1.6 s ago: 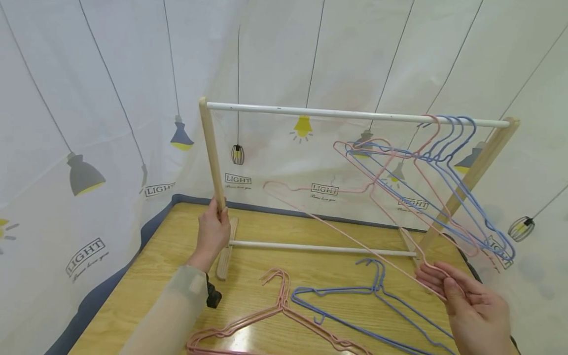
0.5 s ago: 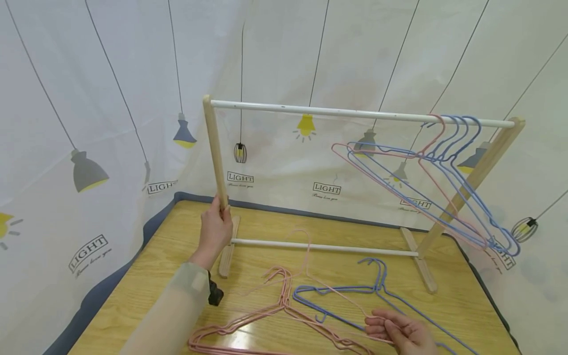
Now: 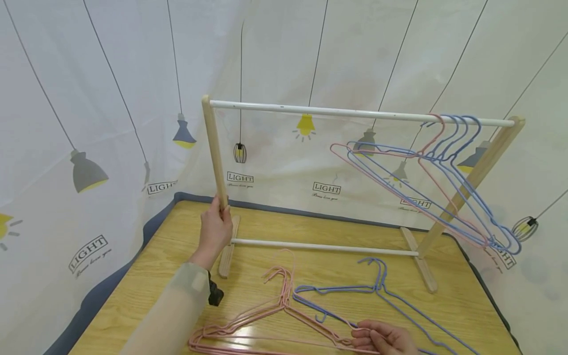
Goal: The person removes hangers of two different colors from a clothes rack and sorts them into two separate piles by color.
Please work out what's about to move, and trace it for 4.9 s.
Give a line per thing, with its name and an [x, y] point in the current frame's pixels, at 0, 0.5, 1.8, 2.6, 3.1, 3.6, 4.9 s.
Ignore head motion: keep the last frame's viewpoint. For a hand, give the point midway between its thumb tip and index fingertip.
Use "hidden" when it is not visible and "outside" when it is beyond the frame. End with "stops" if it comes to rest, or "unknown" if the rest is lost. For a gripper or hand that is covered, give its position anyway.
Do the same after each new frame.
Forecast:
pink wire hanger: [413, 181] [413, 181] [413, 181] [408, 184] [416, 187] [423, 190] [419, 183]
right hand: [359, 321] [353, 318] [475, 247] [449, 247] [457, 243] [483, 243] [493, 228]

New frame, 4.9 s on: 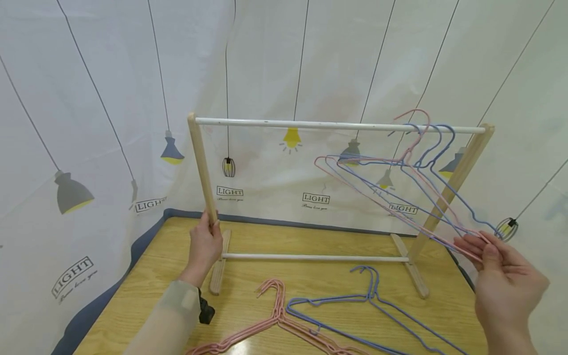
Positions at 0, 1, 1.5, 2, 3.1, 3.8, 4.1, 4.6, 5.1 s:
pink wire hanger: [399, 189] [344, 249] [306, 305] [285, 326] [278, 337] stops
right hand: [473, 230] [419, 271] [375, 308] [360, 324] [356, 324] [437, 260] [440, 249] [433, 236] [444, 231]

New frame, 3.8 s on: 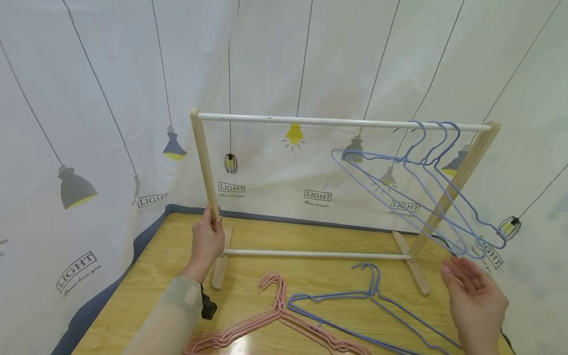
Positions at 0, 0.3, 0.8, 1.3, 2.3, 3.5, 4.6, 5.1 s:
blue wire hanger: [400, 187] [400, 188] [401, 190] [400, 189] [388, 220] [373, 290] hidden [369, 311]
right hand: [439, 258] [442, 247] [436, 234] [447, 229] [451, 261] [444, 311] unknown

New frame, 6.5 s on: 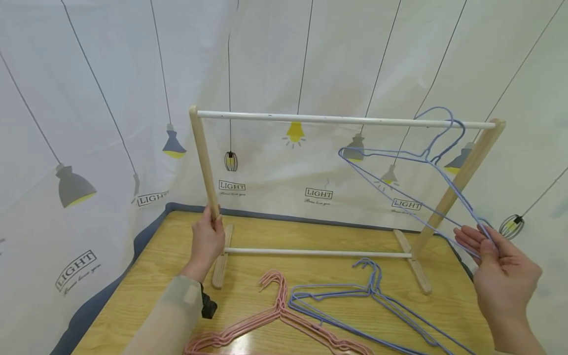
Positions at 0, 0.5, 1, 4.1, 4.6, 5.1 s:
blue wire hanger: [421, 188] [410, 186] [390, 213] hidden hidden [370, 312]
right hand: [473, 224] [467, 226] [456, 246] unknown

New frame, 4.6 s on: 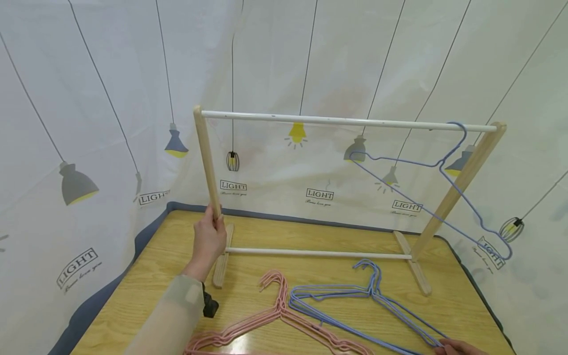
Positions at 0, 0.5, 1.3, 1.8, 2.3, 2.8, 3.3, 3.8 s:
blue wire hanger: [435, 191] [435, 191] [435, 191] [428, 192] [428, 193] [441, 189] [444, 181] [437, 196]

